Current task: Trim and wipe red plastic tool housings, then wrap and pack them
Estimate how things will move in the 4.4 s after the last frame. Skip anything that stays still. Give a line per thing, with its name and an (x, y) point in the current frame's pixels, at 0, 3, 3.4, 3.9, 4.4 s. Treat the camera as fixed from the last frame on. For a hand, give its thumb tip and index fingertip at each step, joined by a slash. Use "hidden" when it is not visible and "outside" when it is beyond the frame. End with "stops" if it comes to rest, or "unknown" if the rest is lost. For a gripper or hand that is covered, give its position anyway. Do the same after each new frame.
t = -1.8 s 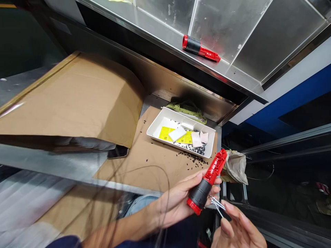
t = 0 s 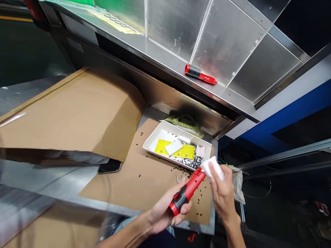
red tool housing with black grip: (188, 191) (223, 231) (200, 209) (196, 199) (190, 198)
white wiping pad: (212, 167) outside (232, 206) (215, 187) (204, 191)
left hand: (188, 178)/(192, 198) (221, 220)/(217, 247) (192, 189)/(206, 201) (189, 191)/(201, 192) (184, 191)/(195, 197)
right hand: (206, 188)/(202, 172) outside/(260, 234) (220, 222)/(219, 204) (209, 203)/(209, 188) (205, 200)/(202, 186)

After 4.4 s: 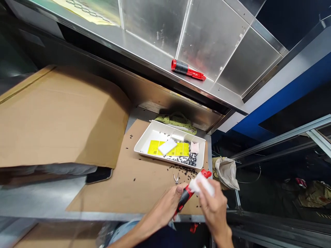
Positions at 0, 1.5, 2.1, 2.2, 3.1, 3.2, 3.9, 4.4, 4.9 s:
red tool housing with black grip: (189, 192) (190, 185) (186, 187) (186, 185) (188, 176) (186, 182) (186, 178) stops
white wiping pad: (201, 184) (200, 178) (204, 179) (205, 173) (204, 164) (200, 172) (206, 163) (192, 175) (202, 160)
left hand: (182, 187)/(194, 190) (192, 191)/(191, 191) (190, 188)/(192, 185) (190, 188)/(190, 182) (190, 182)/(190, 179) (189, 180)/(191, 178) (184, 171)/(187, 186) (180, 172)/(182, 185) (180, 169)/(189, 180)
right hand: (203, 191)/(199, 179) (205, 181)/(203, 169) (205, 183)/(202, 173) (205, 181)/(202, 172) (203, 177)/(200, 167) (204, 176)/(202, 166) (203, 172)/(203, 162) (197, 178)/(196, 166) (198, 175)/(196, 164)

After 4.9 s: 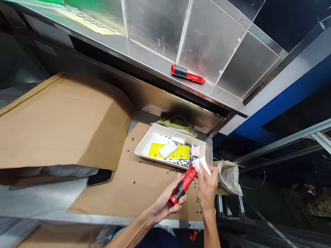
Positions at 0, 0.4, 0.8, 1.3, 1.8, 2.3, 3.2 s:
white wiping pad: (201, 165) (202, 161) (201, 170) (195, 170) (198, 161) (198, 162) (203, 171)
left hand: (179, 175)/(188, 186) (175, 175)/(188, 180) (177, 174)/(185, 176) (177, 178)/(182, 184) (179, 177)/(184, 188) (178, 181)/(186, 178) (178, 175)/(184, 185)
right hand: (197, 181)/(195, 169) (200, 173)/(199, 163) (203, 173)/(202, 163) (201, 175)/(196, 167) (195, 173)/(192, 166) (200, 167)/(197, 160) (204, 177)/(200, 169)

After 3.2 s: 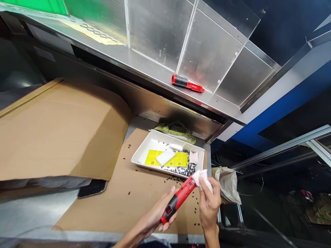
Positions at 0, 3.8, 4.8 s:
red tool housing with black grip: (179, 197) hidden outside
right hand: (204, 185)/(199, 177) outside outside

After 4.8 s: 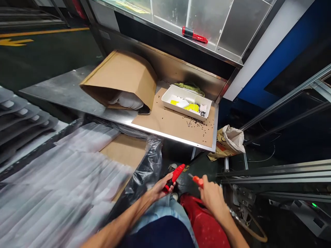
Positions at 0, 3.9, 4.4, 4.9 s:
red tool housing with black grip: (174, 177) (146, 120) (162, 130) (161, 131)
white foam sleeve: hidden (113, 112) (146, 106) (149, 104)
left hand: (175, 175)/(177, 173) (123, 115)/(121, 116) (147, 104)/(150, 112) (153, 106)/(156, 114)
right hand: (201, 193)/(200, 185) (143, 123)/(147, 131) (160, 137)/(165, 140) (161, 138)/(165, 140)

